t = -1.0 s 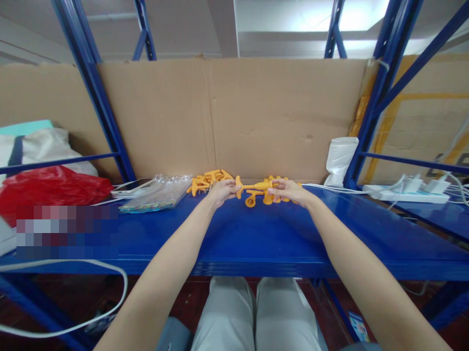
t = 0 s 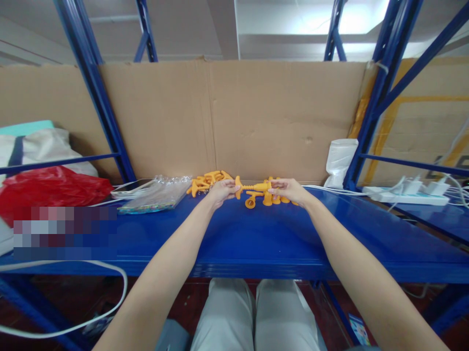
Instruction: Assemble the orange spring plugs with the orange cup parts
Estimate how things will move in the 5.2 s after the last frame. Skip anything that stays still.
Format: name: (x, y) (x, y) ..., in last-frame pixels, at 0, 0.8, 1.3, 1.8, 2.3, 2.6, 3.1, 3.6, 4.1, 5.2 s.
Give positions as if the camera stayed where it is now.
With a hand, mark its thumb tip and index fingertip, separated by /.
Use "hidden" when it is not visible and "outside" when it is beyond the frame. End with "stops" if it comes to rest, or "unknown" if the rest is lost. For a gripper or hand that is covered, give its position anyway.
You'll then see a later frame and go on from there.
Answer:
orange T-handle plug and cup assembly: (256, 187) (255, 187) (255, 186) (245, 188) (250, 197) (239, 194) (239, 193) (239, 199) stops
left hand: (245, 188)/(239, 184) (244, 188)/(238, 185) (244, 185)/(240, 183) (241, 184)/(239, 179) (253, 191)/(252, 186) (242, 190)/(240, 186) (246, 199)/(244, 198) (227, 194)/(231, 194) (225, 200)/(227, 196) unknown
right hand: (265, 191)/(265, 184) (265, 193)/(264, 183) (264, 191)/(264, 183) (245, 190)/(253, 197) (246, 197)/(253, 202) (264, 186)/(263, 190) (269, 184)/(266, 190) stops

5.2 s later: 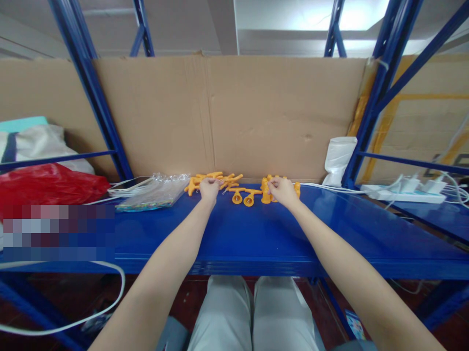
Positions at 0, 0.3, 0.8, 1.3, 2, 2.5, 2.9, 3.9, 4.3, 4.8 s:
orange T-handle spring plug: hidden (251, 166) (267, 166) (251, 187) (240, 181) (242, 182) stops
right hand: (268, 183)/(265, 188) (261, 178)/(258, 183) (262, 178)/(261, 184) (255, 193)/(259, 199) (271, 188)/(270, 184) (259, 202)/(263, 203) (263, 202)/(264, 200) (269, 194)/(269, 192) (272, 192)/(272, 183) (276, 192)/(272, 181)

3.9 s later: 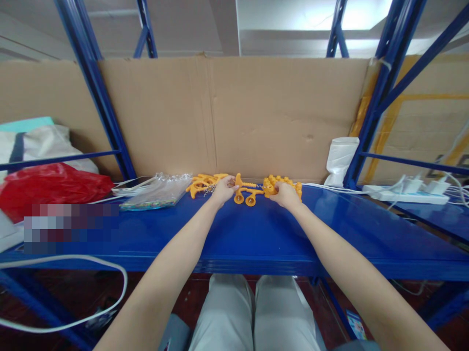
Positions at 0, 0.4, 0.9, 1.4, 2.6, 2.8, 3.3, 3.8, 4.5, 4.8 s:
orange cup part: (270, 191) (270, 190) (270, 190) (266, 186) (268, 184) (265, 183) stops
right hand: (270, 194)/(270, 192) (274, 192)/(273, 183) (277, 192)/(273, 181) (267, 190)/(264, 183) (272, 171)/(274, 186) (265, 176)/(272, 185) (269, 175)/(271, 191) (271, 176)/(269, 186) (266, 187)/(269, 184) (264, 188)/(268, 183)

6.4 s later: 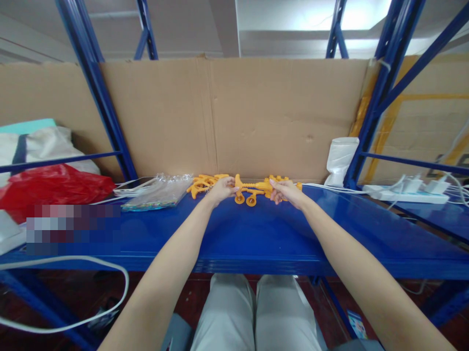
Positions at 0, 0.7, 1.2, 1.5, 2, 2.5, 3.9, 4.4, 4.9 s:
left hand: (242, 190)/(239, 185) (242, 190)/(239, 184) (247, 192)/(241, 187) (252, 192)/(245, 189) (252, 193)/(246, 189) (252, 191)/(246, 186) (247, 192)/(243, 186) stops
right hand: (265, 179)/(271, 192) (264, 184)/(267, 190) (264, 179)/(271, 187) (270, 175)/(276, 186) (275, 178)/(279, 187) (275, 179)/(279, 188) (269, 177)/(271, 189) stops

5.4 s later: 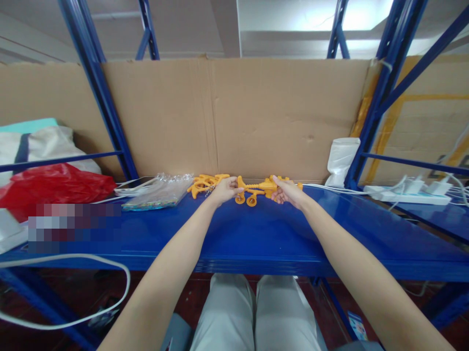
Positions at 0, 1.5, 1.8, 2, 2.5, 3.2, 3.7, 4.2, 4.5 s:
left hand: (247, 191)/(243, 185) (247, 188)/(244, 184) (246, 187)/(243, 182) (246, 188)/(244, 183) (248, 188)/(244, 184) (246, 188)/(243, 183) (248, 191)/(244, 186) (256, 195)/(248, 191) (256, 194)/(249, 188)

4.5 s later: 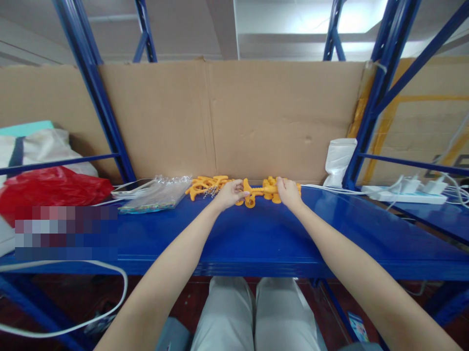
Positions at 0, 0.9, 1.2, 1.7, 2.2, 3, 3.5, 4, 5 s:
left hand: (254, 195)/(248, 189) (243, 192)/(240, 187) (249, 194)/(245, 190) (249, 191)/(248, 186) (245, 188)/(241, 182) (246, 189)/(246, 185) (248, 186)/(247, 188) (250, 186)/(250, 188) (249, 186)/(246, 191)

